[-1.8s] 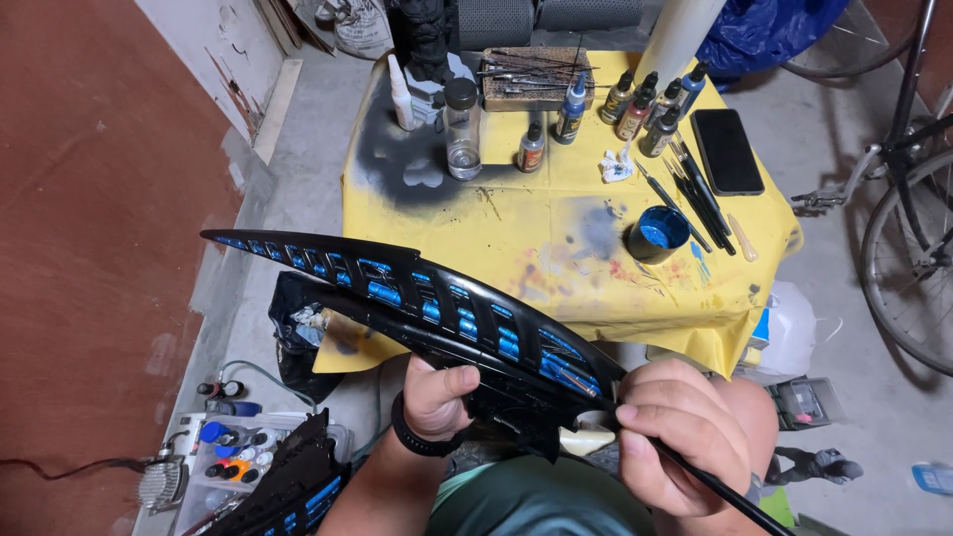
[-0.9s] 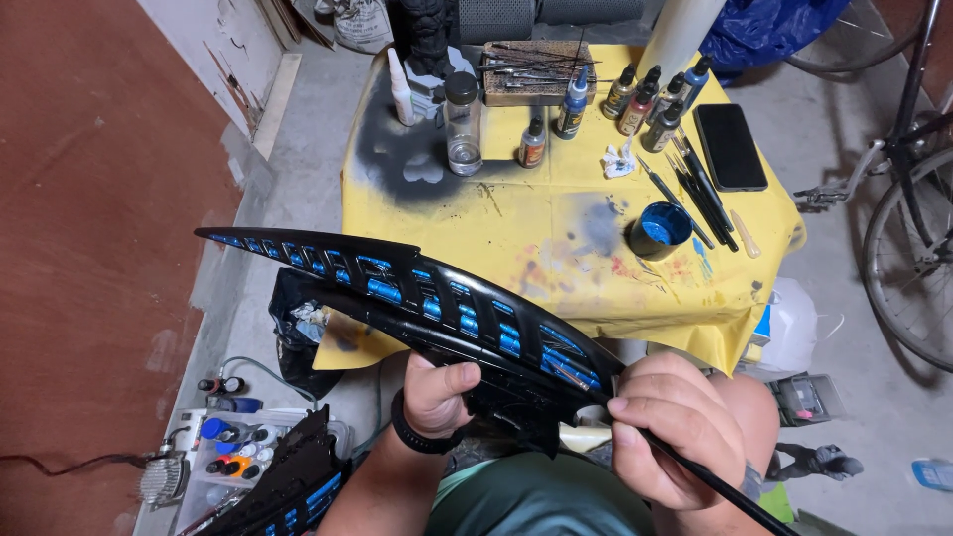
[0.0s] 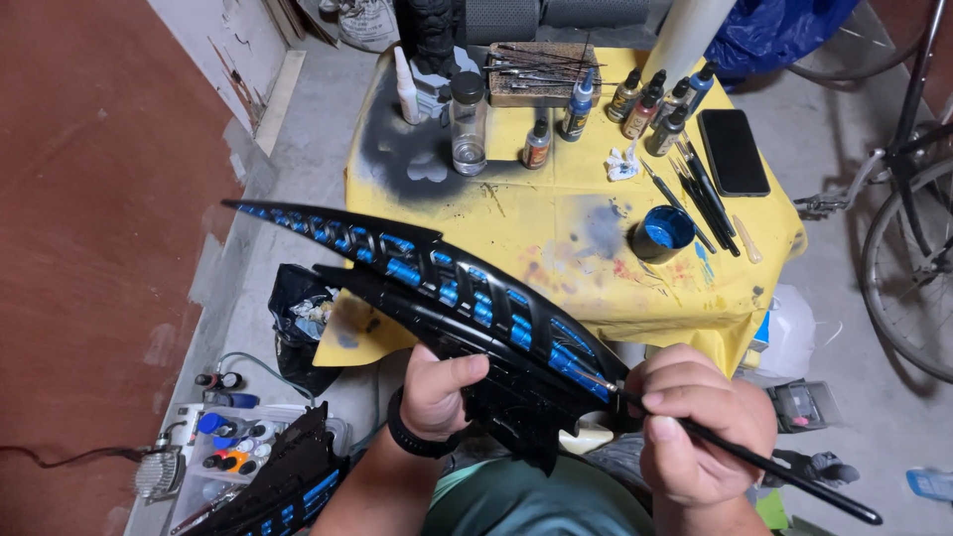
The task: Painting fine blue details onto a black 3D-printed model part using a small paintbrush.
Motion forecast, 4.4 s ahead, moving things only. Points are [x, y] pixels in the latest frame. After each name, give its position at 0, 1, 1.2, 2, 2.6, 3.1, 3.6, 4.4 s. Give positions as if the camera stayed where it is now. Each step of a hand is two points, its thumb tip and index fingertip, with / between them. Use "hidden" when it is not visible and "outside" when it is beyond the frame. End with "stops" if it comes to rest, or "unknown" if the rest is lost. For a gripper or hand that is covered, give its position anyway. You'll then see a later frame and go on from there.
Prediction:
long black-handled fine paintbrush: [715, 439] [695, 416] [696, 415] [702, 418] [713, 423] [703, 420] [713, 424] [696, 415]
right hand: [654, 412]/[649, 401] [635, 389]/[630, 376] [639, 390]/[632, 377] [638, 389]/[634, 380] [647, 396]/[641, 387] [640, 389]/[634, 380] [652, 396]/[646, 385] [640, 387]/[633, 377]

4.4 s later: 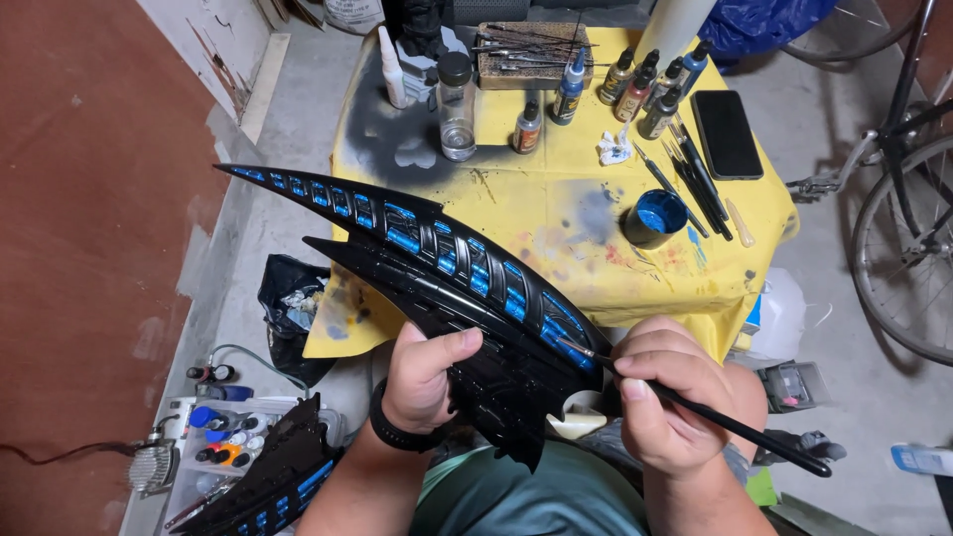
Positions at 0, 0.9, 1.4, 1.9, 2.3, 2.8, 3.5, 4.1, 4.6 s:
black wing-shaped model part with blue details: [453, 302] [450, 301] [447, 299] [444, 298] [442, 295] stops
long black-handled fine paintbrush: [685, 402] [688, 398] [694, 397] [707, 393] [714, 391] [709, 385] [696, 400] stops
left hand: [478, 334]/[483, 301] [476, 334]/[472, 280] [469, 335]/[466, 279] [466, 337]/[461, 280] [463, 336]/[456, 276] [459, 337]/[454, 280] stops
right hand: [629, 376]/[622, 365] [629, 375]/[619, 363] [634, 375]/[622, 365] [647, 371]/[636, 364] [656, 370]/[641, 367] [653, 368]/[636, 361] [637, 379]/[622, 365] stops

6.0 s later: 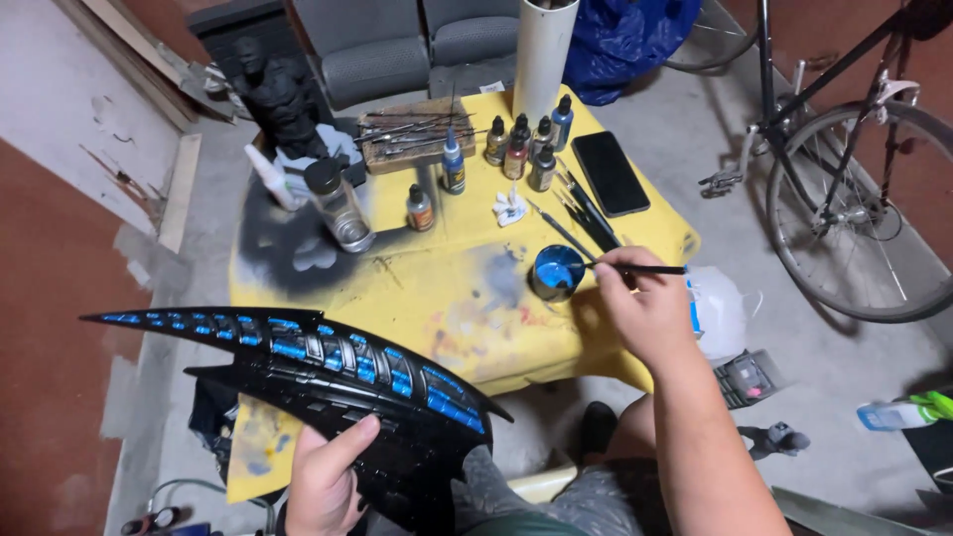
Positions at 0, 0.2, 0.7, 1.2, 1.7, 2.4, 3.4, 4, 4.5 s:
black wing-shaped model part with blue details: [343, 393] [348, 374] [351, 372] [345, 374] [351, 357] [357, 392] [343, 412] stops
long black-handled fine paintbrush: [625, 268] [599, 264] [587, 263] [585, 261] [624, 263] [586, 499] outside outside outside
left hand: [372, 418]/[354, 360] [377, 411]/[323, 435] [374, 409]/[319, 435] [365, 412]/[312, 443] [365, 400]/[349, 355] [367, 430]/[381, 383] [356, 450]/[375, 405] stops
right hand: [604, 268]/[602, 267] [577, 263]/[578, 263] [563, 262]/[566, 260] [562, 265]/[562, 265] [599, 265]/[599, 267] [533, 500]/[527, 486] [494, 532]/[494, 514] [480, 518]/[480, 502] [488, 525]/[486, 513]

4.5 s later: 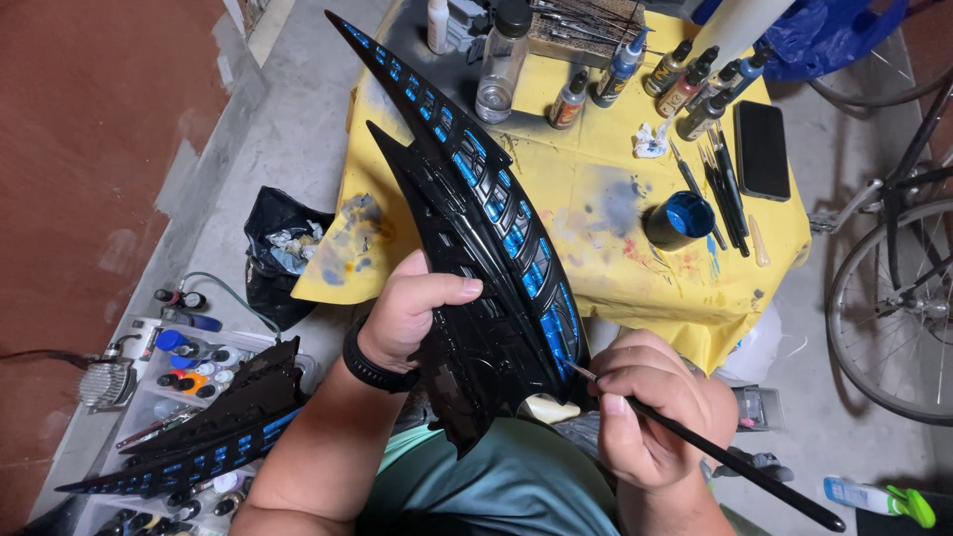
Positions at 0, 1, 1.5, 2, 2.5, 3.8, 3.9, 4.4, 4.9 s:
long black-handled fine paintbrush: [694, 438] [690, 436] [712, 440] [711, 428] [699, 422] [699, 418] [704, 422] stops
left hand: [478, 287]/[498, 254] [475, 286]/[495, 255] [476, 287]/[493, 260] [471, 283]/[484, 247] [466, 282]/[471, 243] [459, 283]/[469, 242] [461, 283]/[471, 242] [463, 287]/[477, 247] [467, 288]/[482, 244]
right hand: [612, 390]/[605, 382] [607, 389]/[601, 381] [621, 389]/[616, 385] [629, 386]/[616, 380] stops

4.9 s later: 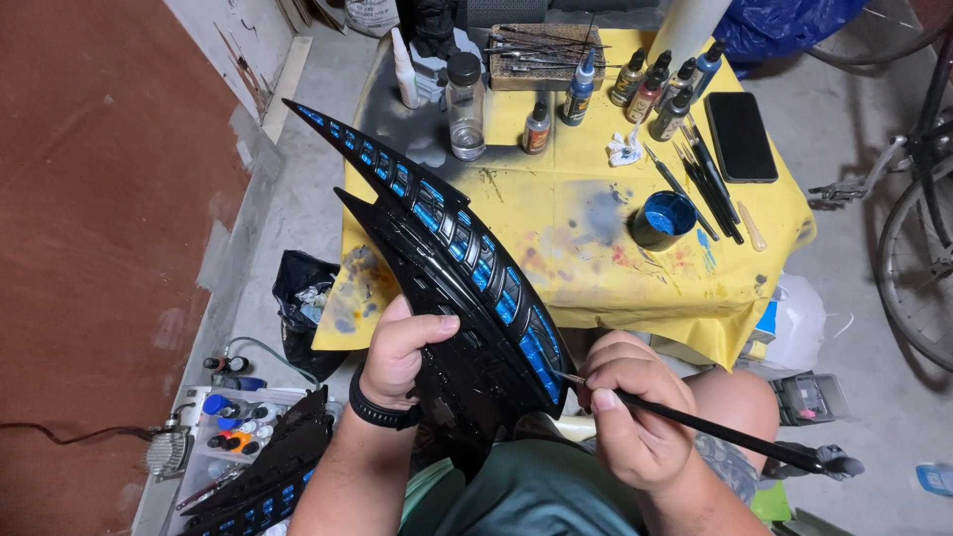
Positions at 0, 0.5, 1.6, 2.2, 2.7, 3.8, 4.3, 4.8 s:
long black-handled fine paintbrush: [682, 418] [683, 418] [669, 416] [692, 422] [680, 428] [674, 425] [681, 408] [691, 357]
left hand: [455, 322]/[464, 279] [455, 321]/[466, 283] [452, 327]/[461, 286] [454, 320]/[461, 275] [455, 322]/[465, 279] [456, 319]/[464, 276] [453, 314]/[461, 273] [447, 308]/[453, 264]
right hand: [601, 390]/[590, 389] [603, 388]/[593, 384] [592, 385]/[585, 378] [613, 405]/[602, 404] [599, 404]/[591, 403] [594, 400]/[587, 399] [599, 390]/[593, 394] [634, 357]/[619, 356]

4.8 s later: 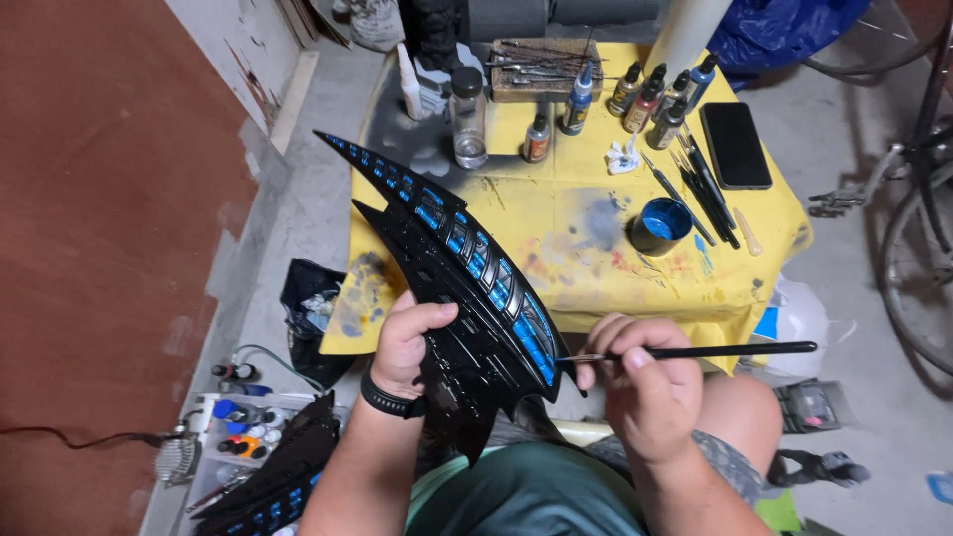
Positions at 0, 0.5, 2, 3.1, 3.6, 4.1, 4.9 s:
black wing-shaped model part with blue details: [453, 289] [381, 293] [421, 313] stops
long black-handled fine paintbrush: [685, 353] [730, 363] [654, 371] [628, 372] [630, 372] [629, 374] [674, 373]
left hand: [451, 310]/[457, 268] [393, 312]/[379, 271] [443, 339]/[442, 301] [450, 339]/[451, 302] [449, 339]/[449, 299] [448, 338]/[449, 301] [436, 341]/[431, 301]
right hand: [631, 353]/[617, 352] [678, 354]/[665, 349] [582, 349]/[580, 344] [561, 344]/[559, 341] [562, 343]/[560, 338] [558, 346]/[557, 340] [620, 363]/[613, 350]

